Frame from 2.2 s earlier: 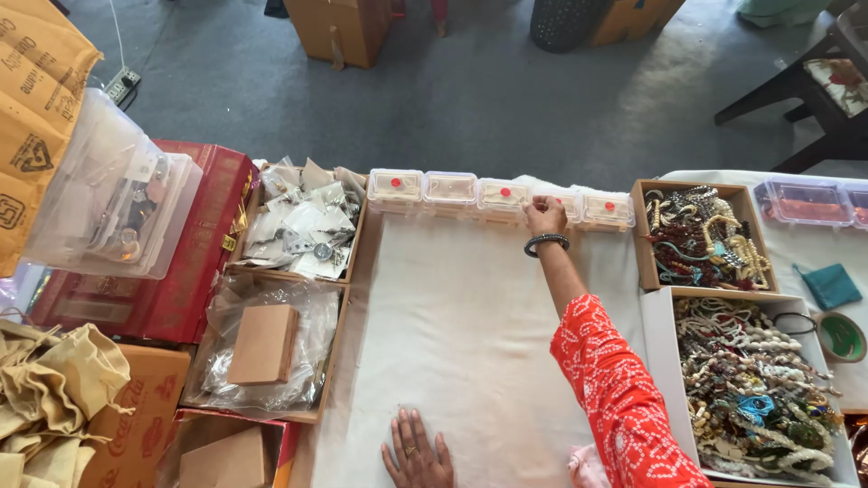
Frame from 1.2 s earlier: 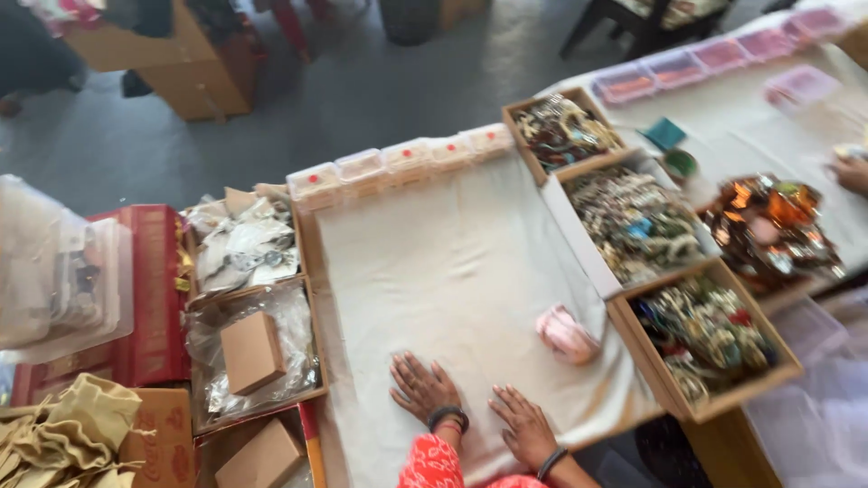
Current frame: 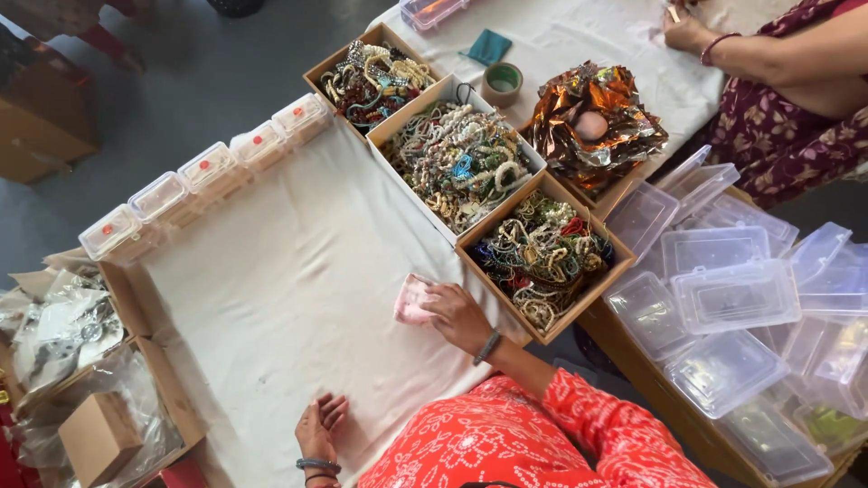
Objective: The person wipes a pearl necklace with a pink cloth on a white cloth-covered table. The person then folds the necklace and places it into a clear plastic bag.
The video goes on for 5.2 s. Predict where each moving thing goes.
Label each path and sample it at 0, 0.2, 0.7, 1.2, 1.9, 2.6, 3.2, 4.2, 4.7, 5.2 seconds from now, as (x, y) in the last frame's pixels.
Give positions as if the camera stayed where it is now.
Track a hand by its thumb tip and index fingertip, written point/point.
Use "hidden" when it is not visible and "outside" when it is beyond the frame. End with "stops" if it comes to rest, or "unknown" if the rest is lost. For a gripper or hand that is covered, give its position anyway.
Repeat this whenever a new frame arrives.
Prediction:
white pearl necklace: hidden hidden hidden (566, 223) (576, 215) (594, 244) (384, 381) (311, 373) (325, 356) (389, 295)
pink cloth: (416, 301) (435, 309) stops
left hand: (311, 400)/(327, 394) (315, 405)/(331, 400) (323, 411)/(339, 406) (325, 413)/(340, 408) (328, 412)/(343, 407) (330, 409)/(346, 404) (349, 399)/(354, 392) (371, 354)/(365, 324) (346, 295)/(342, 294) (357, 376)/(343, 371)
right hand: (432, 318)/(425, 305) (494, 269)/(489, 260) (584, 219)/(579, 210) (580, 222)/(576, 217) (617, 184)/(617, 170) (670, 205)/(678, 201) (429, 412)/(389, 361) (443, 323)/(430, 303) stops

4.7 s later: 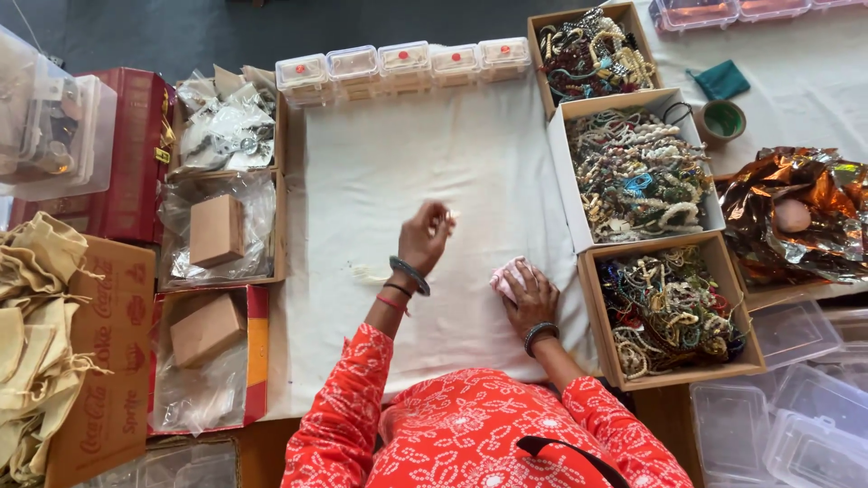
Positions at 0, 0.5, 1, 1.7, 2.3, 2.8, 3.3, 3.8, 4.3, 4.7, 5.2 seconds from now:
white pearl necklace: (400, 260) (469, 243) (471, 233) (447, 254) (445, 256) (449, 259) (440, 270) (440, 260) (438, 261) (448, 259) (468, 239)
pink cloth: (510, 278) (508, 278) (508, 278) (478, 235) (459, 249) (507, 245) (439, 289) (513, 220) (515, 258) (527, 256) (527, 256)
left hand: (446, 220)/(444, 217) (404, 294)/(394, 283) (431, 293)/(428, 284) (408, 324)/(404, 305) (388, 324)/(388, 304) (406, 293)/(388, 275) (438, 318)/(427, 301) (430, 318)/(423, 291) (411, 306)/(396, 289) (449, 274)/(441, 256) (465, 228)/(457, 227)
right hand: (503, 294)/(505, 272) (505, 296)/(503, 272) (506, 294)/(505, 270) (489, 239)/(477, 224) (460, 254)/(452, 235) (502, 264)/(504, 243) (456, 297)/(442, 286) (515, 233)/(509, 213) (521, 274)/(508, 252) (526, 269)/(522, 250) (525, 270)/(522, 251)

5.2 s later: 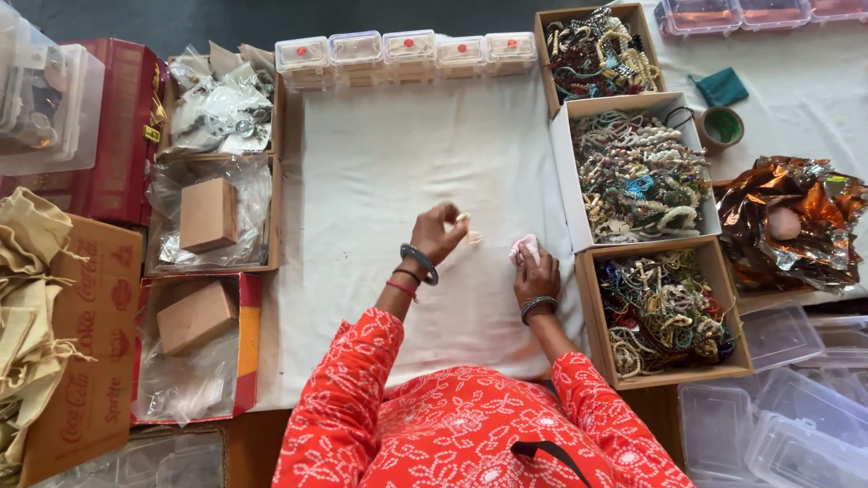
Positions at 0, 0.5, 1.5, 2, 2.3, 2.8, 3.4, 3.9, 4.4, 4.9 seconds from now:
white pearl necklace: (468, 230) (446, 238) (442, 242) (426, 252) (422, 260) (438, 243) (437, 245) (419, 265) (450, 248) (454, 251)
pink cloth: (525, 249) (524, 248) (423, 268) (460, 219) (430, 233) (411, 267) (404, 273) (428, 242) (505, 218) (528, 245)
left hand: (466, 219)/(457, 217) (420, 302)/(413, 274) (423, 295)/(412, 272) (415, 304)/(406, 281) (413, 303)/(405, 280) (410, 300)/(401, 279) (410, 299)/(400, 280) (407, 300)/(399, 280) (405, 301)/(399, 280) (444, 257)/(440, 243)
right hand: (522, 263)/(520, 244) (520, 259)/(518, 244) (435, 275)/(417, 261) (462, 235)/(453, 222) (444, 244)/(420, 235) (426, 274)/(404, 266) (423, 290)/(400, 277) (442, 256)/(422, 245) (516, 238)/(500, 214) (536, 263)/(532, 240)

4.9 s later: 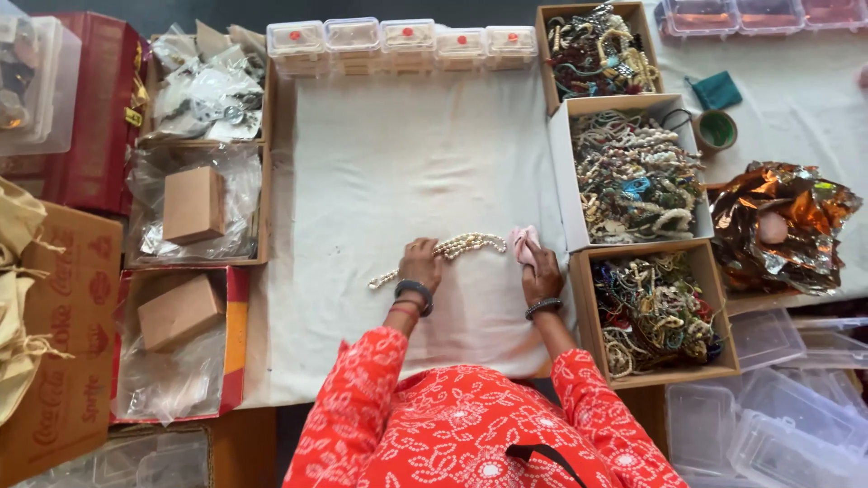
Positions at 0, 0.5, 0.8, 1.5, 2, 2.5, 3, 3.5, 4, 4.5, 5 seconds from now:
white pearl necklace: (449, 248) (451, 252) (460, 249) (452, 239) (454, 240) (456, 243) (428, 255) (436, 270) (427, 279) (420, 271) (421, 272)
pink cloth: (523, 244) (522, 243) (521, 243) (520, 241) (422, 265) (405, 284) (520, 231) (516, 234) (455, 240) (432, 271) (439, 266)
left hand: (438, 254)/(434, 240) (442, 264)/(439, 253) (455, 233)/(446, 234) (407, 293)/(408, 281) (407, 316)/(405, 296) (403, 314)/(401, 298) (367, 288)/(353, 281) (431, 288)/(429, 276) (420, 294)/(418, 285) stops
right hand: (531, 262)/(527, 239) (524, 260)/(524, 238) (522, 260)/(523, 237) (522, 258)/(521, 237) (441, 276)/(415, 262) (427, 293)/(397, 275) (525, 251)/(516, 227) (522, 257)/(513, 234) (474, 252)/(460, 239) (451, 283)/(432, 271) (454, 277)/(438, 262)

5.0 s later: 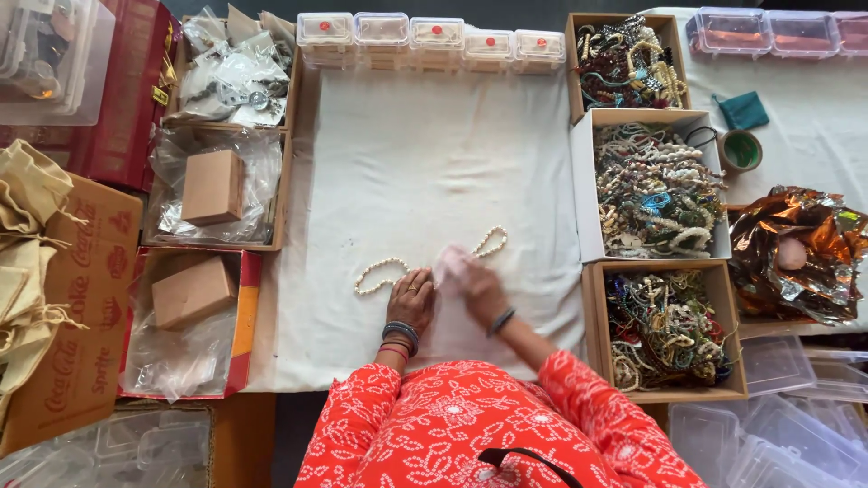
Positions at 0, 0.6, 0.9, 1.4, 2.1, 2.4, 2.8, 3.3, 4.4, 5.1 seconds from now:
white pearl necklace: (434, 271) (441, 275) (441, 276) (462, 246) (437, 241) (440, 241) (444, 238) (437, 246) (427, 255) (432, 249)
pink cloth: (453, 266) (538, 228) (541, 227) (542, 228) (544, 230) (541, 222) (424, 261) (492, 216) (449, 237) (464, 227)
left hand: (432, 290)/(431, 281) (439, 294)/(431, 276) (439, 293)/(430, 280) (447, 240)/(447, 244) (403, 280)/(395, 274) (436, 296)/(421, 263) (429, 309)/(419, 277) (432, 306)/(420, 276) (426, 299)/(417, 268) (425, 297)/(418, 267)
right hand: (468, 278)/(452, 262) (544, 263)/(546, 245) (523, 252)/(560, 226) (534, 258)/(538, 238) (528, 254)/(540, 240) (529, 242)/(548, 231) (448, 275)/(427, 264) (503, 237)/(493, 214) (467, 236)/(456, 226) (468, 231)/(457, 218)

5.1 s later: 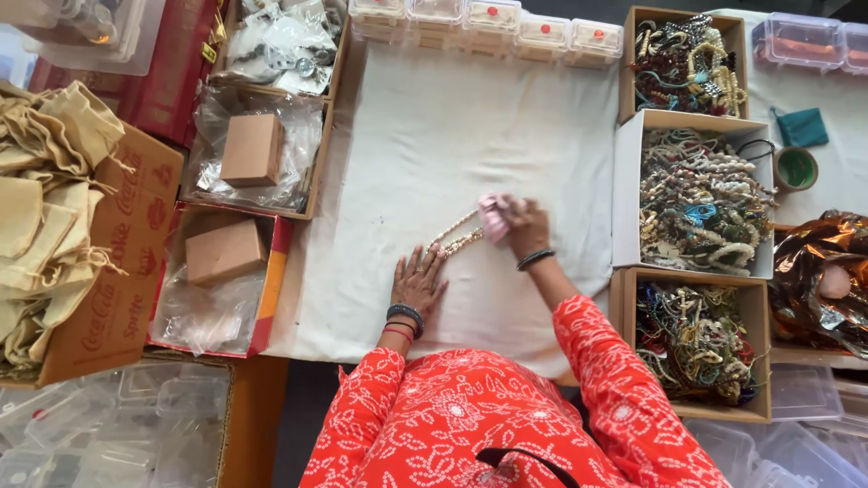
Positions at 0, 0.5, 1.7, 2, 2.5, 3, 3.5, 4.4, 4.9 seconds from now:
white pearl necklace: (458, 235) (486, 218) (460, 235) (468, 229) (468, 232) (470, 230) (471, 236) (480, 233) (471, 236)
pink cloth: (494, 217) (445, 243) (496, 232) (548, 237) (550, 236) (549, 234) (555, 224) (464, 267) (534, 250)
left hand: (445, 282)/(442, 251) (446, 283)/(439, 257) (443, 280)/(441, 254) (444, 264)/(439, 248) (445, 262)/(425, 239) (443, 248)/(430, 239) (432, 272)/(436, 264) (449, 277)/(439, 259) (444, 267)/(435, 253)
right hand: (497, 221)/(488, 206) (463, 242)/(447, 228) (509, 239)/(503, 219) (567, 260)/(554, 232) (564, 258)/(558, 235) (556, 256)/(559, 234) (558, 237)/(563, 220) (477, 274)/(464, 255) (545, 274)/(540, 245)

